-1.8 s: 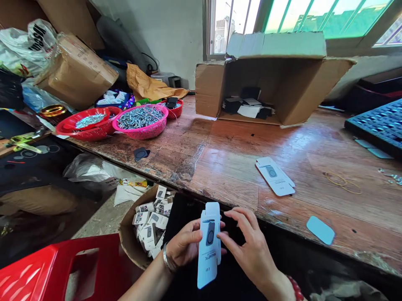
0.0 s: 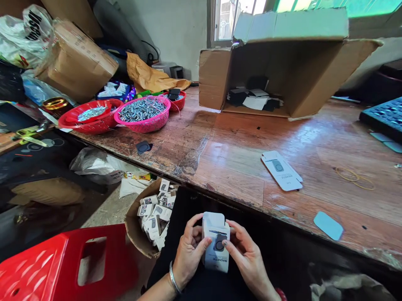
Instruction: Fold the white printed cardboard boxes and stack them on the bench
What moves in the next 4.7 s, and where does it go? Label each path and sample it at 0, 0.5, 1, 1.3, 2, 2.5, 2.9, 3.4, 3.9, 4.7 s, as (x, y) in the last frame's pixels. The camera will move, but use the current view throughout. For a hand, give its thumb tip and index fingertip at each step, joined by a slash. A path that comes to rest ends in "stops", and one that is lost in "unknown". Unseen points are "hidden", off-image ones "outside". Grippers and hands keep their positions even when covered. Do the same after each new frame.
white printed cardboard box: (216, 242) (218, 246) (215, 255) (216, 251) (217, 258) (217, 259) (216, 261) (168, 207) hidden hidden
white printed cardboard box: (281, 171) (281, 171) (281, 171) (281, 171) (281, 171) (281, 171) (281, 171) (281, 171) (281, 168) (222, 221)
left hand: (211, 237)/(205, 216) (211, 243)/(210, 220) (208, 242)/(209, 250) (212, 236)/(210, 222) (215, 238)/(218, 240) (212, 249)/(214, 243) (217, 251)/(214, 253) (165, 196)/(160, 196) (185, 203)/(185, 199) (213, 213)/(236, 213)
right hand: (226, 240)/(225, 223) (227, 238)/(224, 233) (224, 242)/(222, 252) (222, 237)/(220, 227) (219, 237)/(220, 242) (223, 247)/(218, 237) (222, 250)/(220, 252) (248, 205)/(244, 196) (276, 172)/(287, 170) (229, 215)/(228, 215)

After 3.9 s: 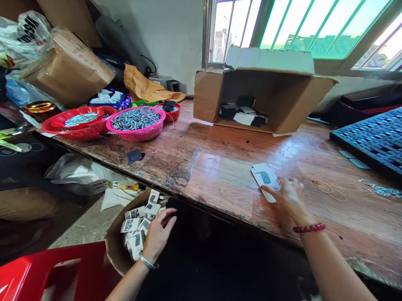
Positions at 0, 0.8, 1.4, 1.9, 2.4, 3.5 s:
white printed cardboard box: (267, 181) (213, 235) (204, 264) (203, 244) (212, 258) (212, 274)
left hand: (175, 217)/(175, 212) (204, 228)/(227, 227) (204, 247)/(220, 258) (200, 229)/(205, 240) (208, 251)/(202, 231) (208, 256)/(208, 255)
right hand: (263, 185)/(272, 182) (219, 229)/(219, 229) (212, 252)/(218, 247) (210, 240)/(212, 244) (221, 248)/(220, 239) (220, 250)/(216, 233)

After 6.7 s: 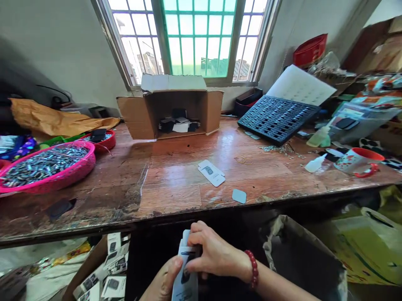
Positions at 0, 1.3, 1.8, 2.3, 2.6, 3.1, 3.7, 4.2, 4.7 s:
white printed cardboard box: (187, 269) (193, 271) (195, 276) (194, 266) (192, 264) (191, 267) (101, 269) hidden hidden
white printed cardboard box: (212, 173) (212, 173) (212, 173) (212, 173) (212, 173) (212, 173) (212, 173) (212, 175) (182, 238)
left hand: (181, 256)/(198, 265) (188, 262)/(176, 242) (191, 263)/(193, 263) (193, 254)/(196, 253) (195, 253)/(197, 255) (195, 263)/(195, 257) (92, 266)/(82, 273) (135, 238)/(139, 239) (176, 224)/(192, 217)
right hand: (185, 275)/(194, 261) (199, 255)/(197, 246) (202, 253)/(206, 272) (202, 249)/(201, 253) (196, 251)/(198, 257) (200, 257)/(196, 260) (194, 194)/(191, 188) (207, 173)/(212, 173) (187, 228)/(190, 217)

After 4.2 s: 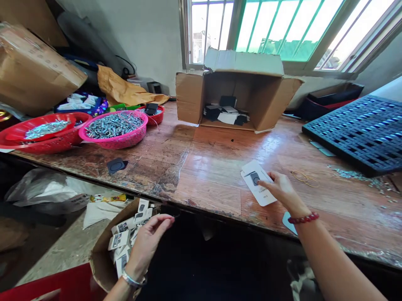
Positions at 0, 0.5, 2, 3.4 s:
white printed cardboard box: (259, 183) (216, 242) (212, 260) (213, 287)
left hand: (171, 220)/(171, 219) (216, 227)/(228, 222) (208, 245)/(195, 233) (211, 266)/(212, 269)
right hand: (254, 179)/(258, 180) (223, 233)/(227, 222) (223, 251)/(220, 246) (213, 269)/(211, 269)

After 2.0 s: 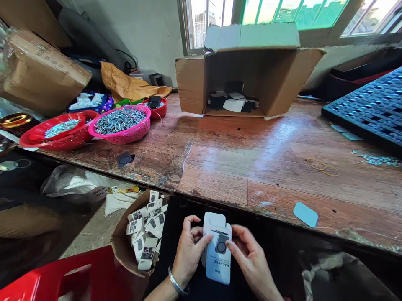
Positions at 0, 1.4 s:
white printed cardboard box: (217, 247) (218, 272)
left hand: (212, 234)/(201, 222) (216, 253)/(217, 256)
right hand: (228, 240)/(225, 234) (217, 256)/(216, 256)

